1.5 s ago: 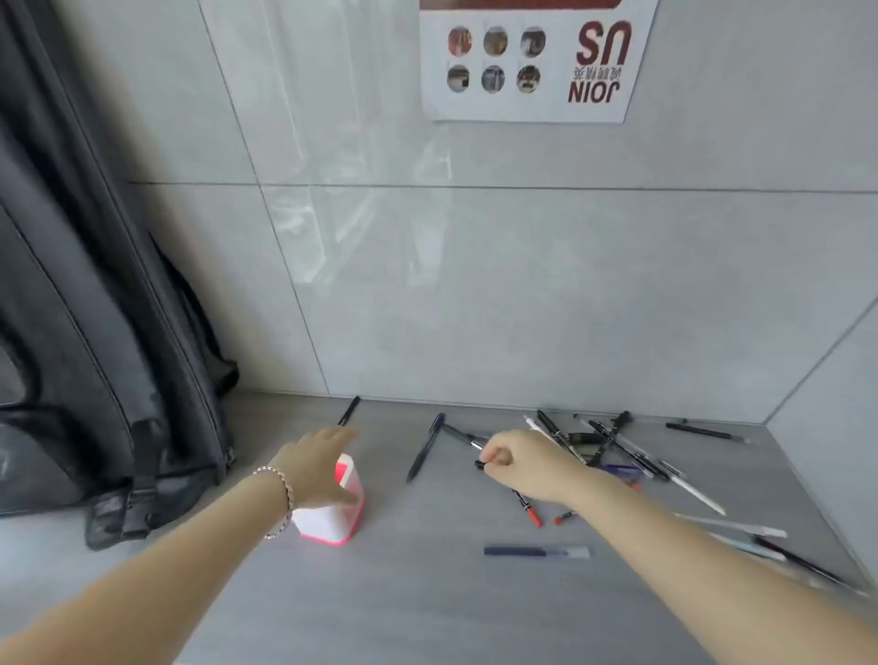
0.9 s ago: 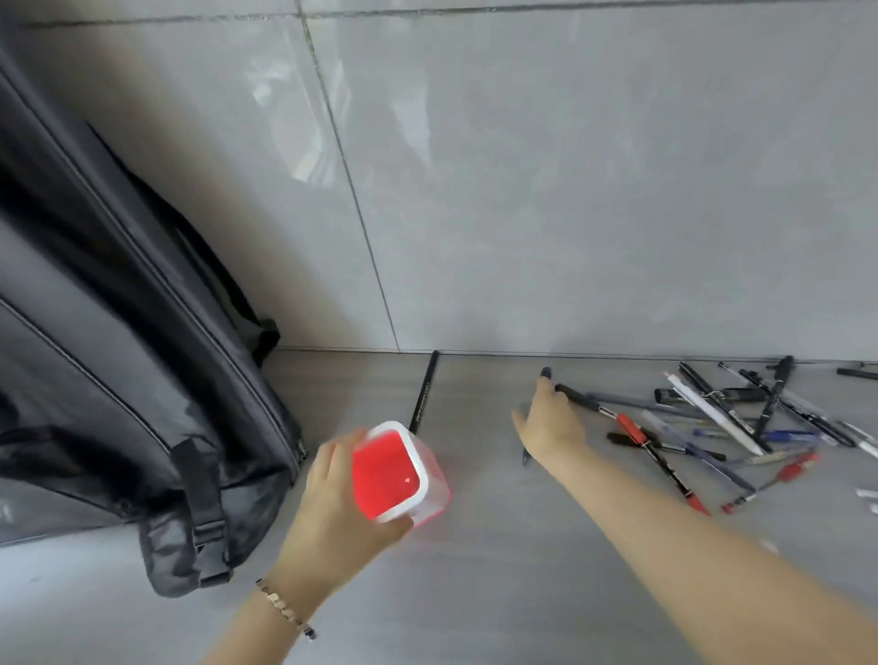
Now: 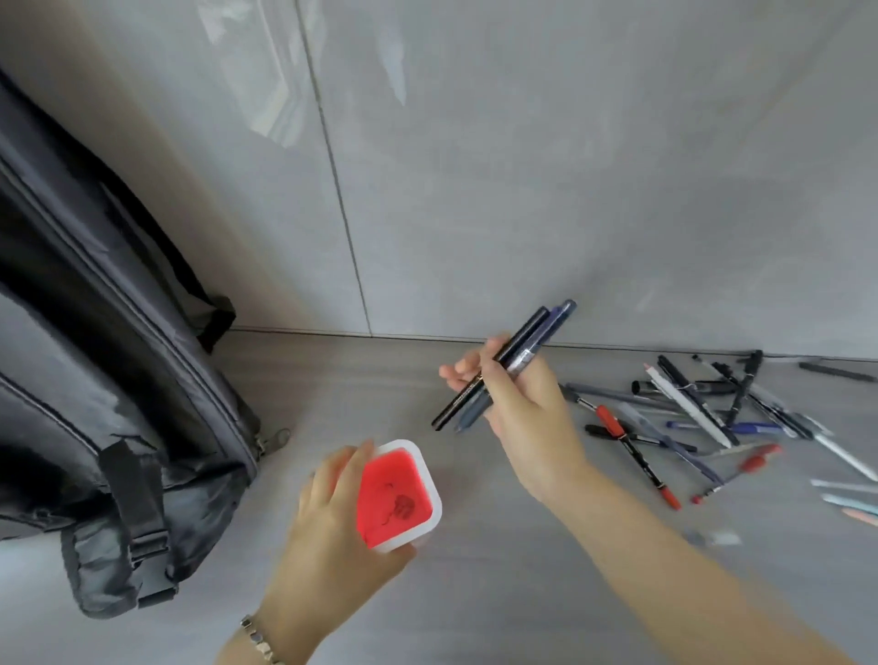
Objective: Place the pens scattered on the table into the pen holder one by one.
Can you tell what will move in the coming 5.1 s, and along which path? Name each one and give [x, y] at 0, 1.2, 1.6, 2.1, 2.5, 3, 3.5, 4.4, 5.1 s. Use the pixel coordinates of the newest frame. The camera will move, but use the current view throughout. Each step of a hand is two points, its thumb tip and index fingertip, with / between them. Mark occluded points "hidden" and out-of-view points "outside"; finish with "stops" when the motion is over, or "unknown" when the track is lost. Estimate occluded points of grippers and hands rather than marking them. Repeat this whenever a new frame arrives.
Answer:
white and red pen holder: [395, 496] [643, 568] [635, 562] [768, 556] outside outside [874, 548] outside [869, 557]
slim black pen: [490, 367] [636, 556] [631, 554] hidden hidden hidden hidden hidden hidden
dark blue pen: [519, 363] [638, 544] [640, 546] hidden hidden hidden hidden hidden hidden
purple pen with frosted cap: hidden outside [681, 426] [828, 489] outside outside outside outside outside
red and black pen: [637, 457] [637, 457] [606, 425] [779, 544] [815, 536] [849, 508] [792, 508] [827, 481] [809, 506]
blue-gray pen: [672, 444] [672, 444] [672, 444] [672, 444] [672, 444] [675, 459] [713, 447] hidden hidden
black capped pen: [638, 437] [638, 437] [638, 437] [638, 437] [638, 437] [656, 448] [698, 462] hidden hidden
silver pen with dark cap: [587, 404] [587, 404] [587, 404] [587, 404] [587, 404] [587, 404] [587, 404] [601, 409] [670, 475]
gray pen: [620, 396] [620, 396] [620, 396] [620, 396] [620, 396] [620, 396] [620, 396] [620, 396] [689, 443]
left hand: [415, 546]/[377, 434] [666, 613]/[594, 500] [663, 618]/[596, 491] [831, 619]/[730, 483] outside [623, 481]/[637, 458] [676, 476]/[699, 482] [587, 409]/[592, 371] [652, 481]/[672, 465]
right hand: [484, 359]/[480, 356] [764, 438]/[784, 461] [638, 441]/[632, 431] [796, 542]/[827, 503] outside outside [847, 603]/outside [844, 585]/outside [841, 616]/outside

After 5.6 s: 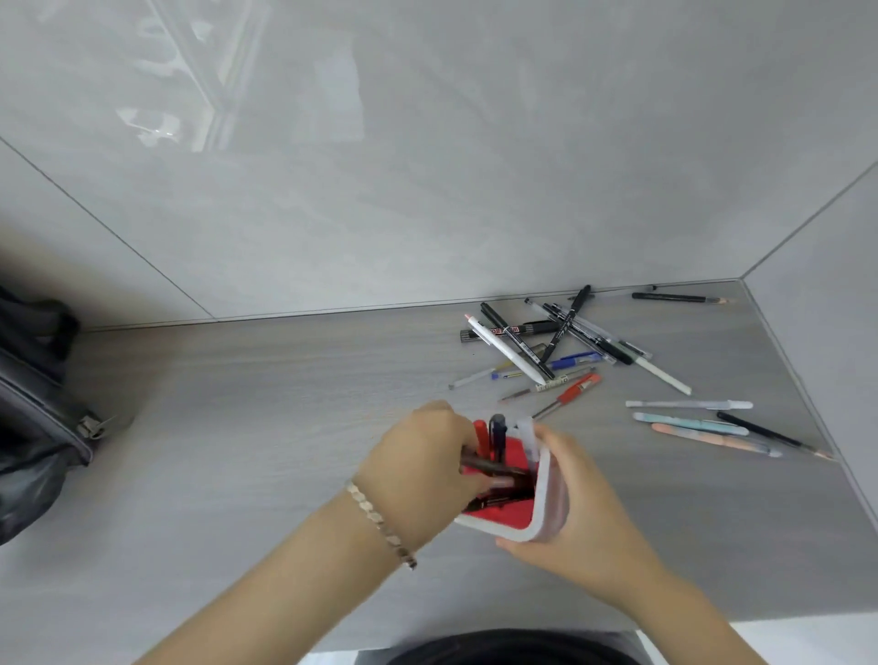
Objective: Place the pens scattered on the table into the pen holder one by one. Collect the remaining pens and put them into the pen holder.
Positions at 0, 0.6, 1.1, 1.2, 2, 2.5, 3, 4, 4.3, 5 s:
white and red pen holder: [513, 483] [595, 474] [711, 454] [701, 450] [606, 472] [530, 472] [528, 478] [425, 409] [427, 408] [421, 415]
purple pen with frosted cap: [598, 444] [607, 452] [734, 429] [722, 425] [623, 450] hidden hidden hidden hidden hidden
clear pen with red grip: [565, 398] [565, 398] [566, 401] [559, 424] [434, 370] hidden hidden hidden hidden hidden
clear patterned pen: [546, 385] [546, 385] [558, 396] [553, 421] [447, 392] [493, 418] hidden hidden hidden hidden
thick white pen: [505, 350] [505, 350] [505, 350] [505, 350] [505, 350] [505, 350] [505, 350] [495, 323] [486, 331] [441, 415]
black pen with white lettering: [517, 340] [517, 340] [517, 340] [517, 340] [517, 340] [517, 340] [517, 340] [501, 317] [482, 317] hidden
left hand: [490, 451]/[480, 455] [538, 408]/[540, 350] [542, 416]/[535, 392] [526, 438]/[521, 420] [457, 379]/[470, 383] [520, 438]/[510, 360] [534, 466]/[523, 395] [443, 453]/[413, 396] [451, 454]/[416, 384] [453, 447]/[417, 382]
right hand: [492, 543]/[505, 427] [567, 532]/[606, 428] [680, 499]/[740, 413] [654, 491]/[736, 412] [582, 526]/[626, 440] [493, 534]/[534, 413] [495, 540]/[537, 421] [508, 339]/[511, 322] [466, 323]/[474, 308] [408, 418]/[425, 358]

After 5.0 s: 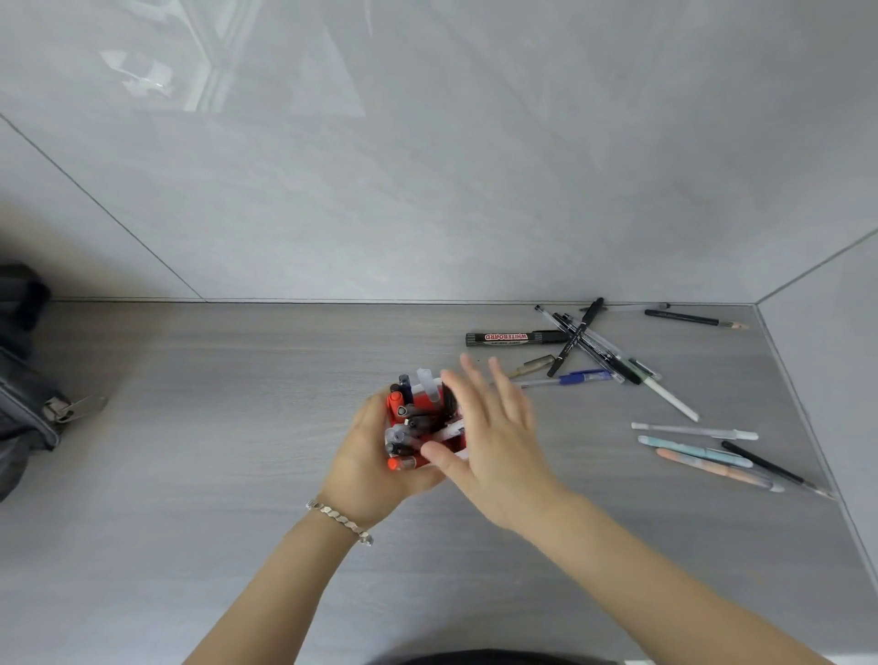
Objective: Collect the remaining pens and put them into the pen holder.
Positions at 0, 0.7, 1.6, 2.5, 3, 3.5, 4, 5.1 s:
clear pen with blue grip: [565, 378] [518, 390] [486, 426] [448, 425] [448, 424] [447, 423] [445, 427] hidden
clear pen with tan grip: [521, 370] [499, 380] [486, 431] hidden hidden hidden hidden hidden
black marker with red label: [517, 337] [517, 337] [517, 337] [517, 337] [513, 342] [515, 354] [496, 404] hidden
black twin-tip pen: [576, 336] [576, 336] [576, 336] [576, 336] [571, 342] [543, 363] [553, 370] [513, 395]
left hand: [459, 468]/[423, 392] [449, 470]/[427, 404] [458, 472]/[428, 398] [444, 476]/[423, 400] [454, 475]/[419, 390] [458, 474]/[420, 389] [463, 472]/[424, 394] [453, 472]/[430, 413]
right hand: [416, 439]/[435, 368] [539, 418]/[527, 403] [507, 417]/[549, 451] [530, 330]/[530, 318] [560, 329]/[570, 323] [529, 379]/[547, 381] [521, 402]/[543, 414] [521, 383]/[531, 357]

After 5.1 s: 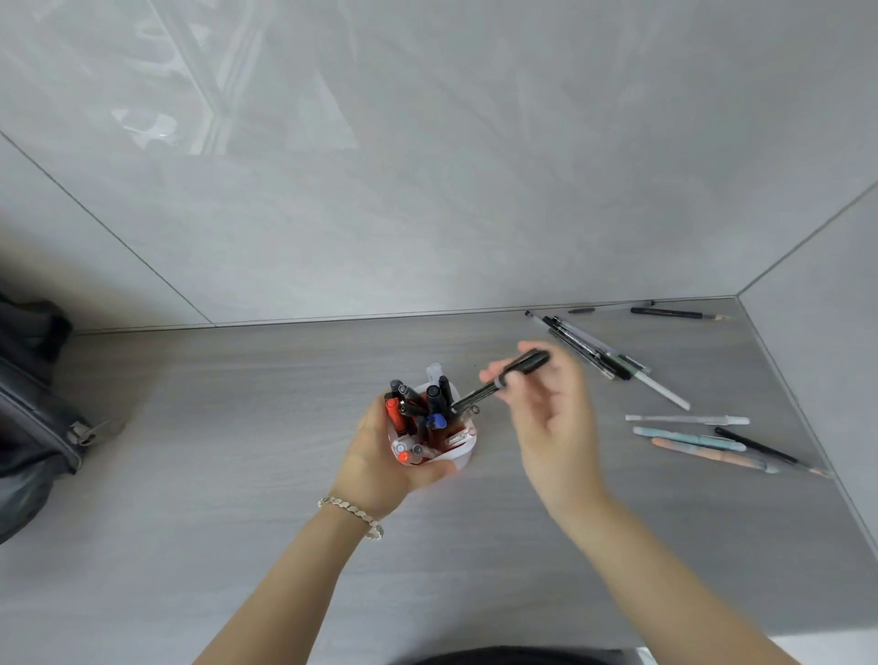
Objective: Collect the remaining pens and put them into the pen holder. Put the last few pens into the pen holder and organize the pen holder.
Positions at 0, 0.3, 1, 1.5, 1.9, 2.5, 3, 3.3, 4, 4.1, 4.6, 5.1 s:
white and red pen holder: [434, 429] [425, 427] [540, 441] [622, 431] [623, 442] stops
mint green pen: [689, 437] [689, 437] [689, 437] [710, 443] [851, 444] hidden hidden hidden hidden hidden hidden hidden
peach and gray pen: [713, 454] [713, 454] [709, 453] [748, 440] outside [686, 419] [754, 452] hidden hidden hidden hidden hidden
black pencil: [771, 451] [771, 451] [771, 451] [771, 451] [771, 451] [771, 451] [771, 451] [771, 451] [722, 433] [705, 413] [779, 410] [616, 367]
slim white pen: [687, 420] [687, 420] [687, 420] [687, 420] [687, 420] [687, 420] [687, 420] [687, 420] [687, 420] [687, 420] [762, 444] [645, 410]
left hand: [453, 466]/[427, 411] [450, 469]/[417, 386] [563, 494]/[536, 406] [663, 469]/[596, 363] [651, 406]/[624, 390] [633, 404]/[627, 394] [628, 404]/[629, 398] [622, 403]/[633, 378] [643, 424]/[640, 420] [640, 421]/[635, 414] [628, 415]/[633, 403] [635, 418]/[630, 397]
right hand: [506, 372]/[512, 345] [452, 421]/[443, 397] [744, 498]/[718, 453] [728, 479]/[727, 478] [842, 436]/[860, 439] [632, 436]/[645, 443] [689, 445]/[682, 437] [636, 431]/[639, 360] [750, 446]/[748, 441] [734, 429]/[725, 417] [780, 433]/[794, 447] [641, 385]/[638, 382]

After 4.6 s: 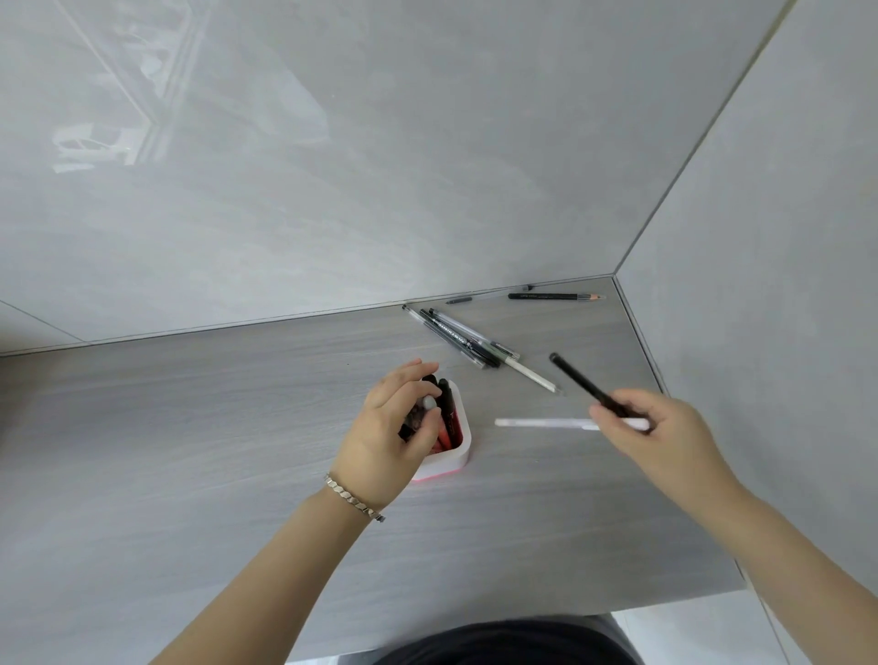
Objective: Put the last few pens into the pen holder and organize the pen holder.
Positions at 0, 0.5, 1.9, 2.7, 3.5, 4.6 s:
black pencil: [594, 388] [417, 362] hidden hidden hidden hidden
slim white pen: [572, 424] [450, 401] hidden hidden hidden hidden
white pen with green grip: [525, 372] [525, 372] [525, 372] [510, 344] [481, 359] [552, 439]
translucent gray pen: [476, 335] [476, 335] [476, 335] [480, 334] [468, 406] hidden
left hand: [433, 406]/[443, 393] [435, 409]/[446, 387] [427, 422]/[412, 355] [413, 416]/[406, 366] [452, 440]/[428, 358] [456, 407]/[456, 372]
right hand: [592, 411]/[597, 425] [429, 377]/[441, 373] [428, 423]/[427, 380] [527, 364]/[518, 344] [461, 366]/[489, 385] [555, 452]/[538, 432]

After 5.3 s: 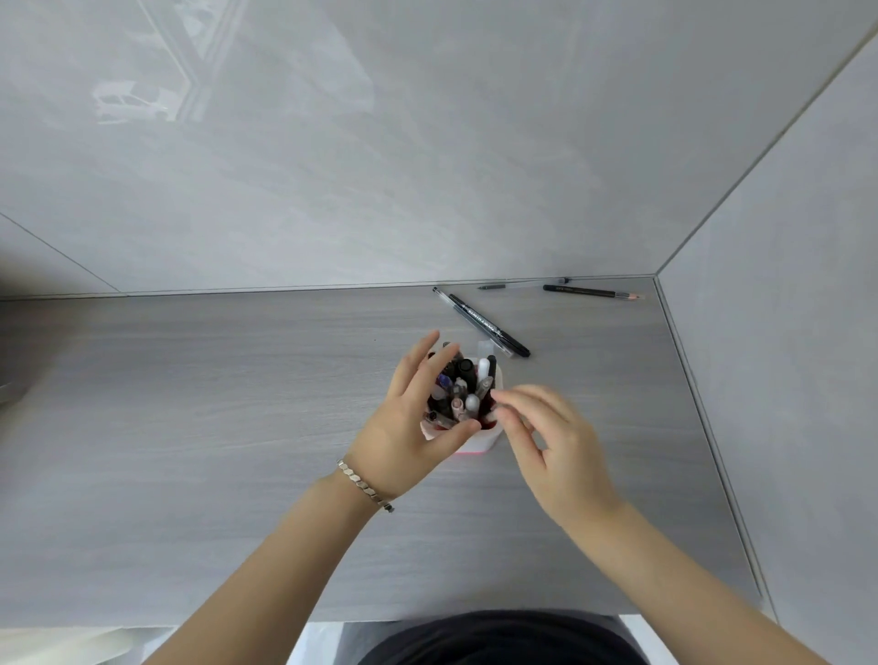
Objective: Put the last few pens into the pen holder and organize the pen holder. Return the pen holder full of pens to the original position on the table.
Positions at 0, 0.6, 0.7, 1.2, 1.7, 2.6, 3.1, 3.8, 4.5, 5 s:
thick black pen: [490, 326] [490, 326] [477, 310] [633, 318] [504, 349] [560, 452] hidden hidden hidden hidden
clear gel pen with black tip: [472, 322] [472, 322] [464, 311] [563, 332] [500, 405] hidden hidden hidden hidden hidden
black pencil: [591, 292] [591, 292] [591, 292] [591, 292] [591, 292] [591, 292] [591, 292] [585, 301] [544, 297] [638, 340]
clear pen with gray grip: [524, 282] [524, 282] [524, 282] [524, 282] [524, 282] [524, 282] [524, 282] [524, 282] [536, 299] [574, 371]
left hand: [479, 425]/[466, 342] [485, 414]/[468, 340] [487, 415]/[459, 327] [464, 351]/[459, 341] [465, 454]/[453, 351] [479, 415]/[465, 348] [467, 452]/[454, 347] [474, 448]/[461, 346] stops
right hand: [499, 407]/[491, 395] [497, 337]/[514, 309] [488, 341]/[498, 323] [617, 379]/[617, 379] [528, 388]/[558, 409] [566, 462]/[566, 465] [466, 427]/[479, 374] [602, 308]/[598, 291] [552, 312]/[557, 317] [607, 383]/[611, 378]

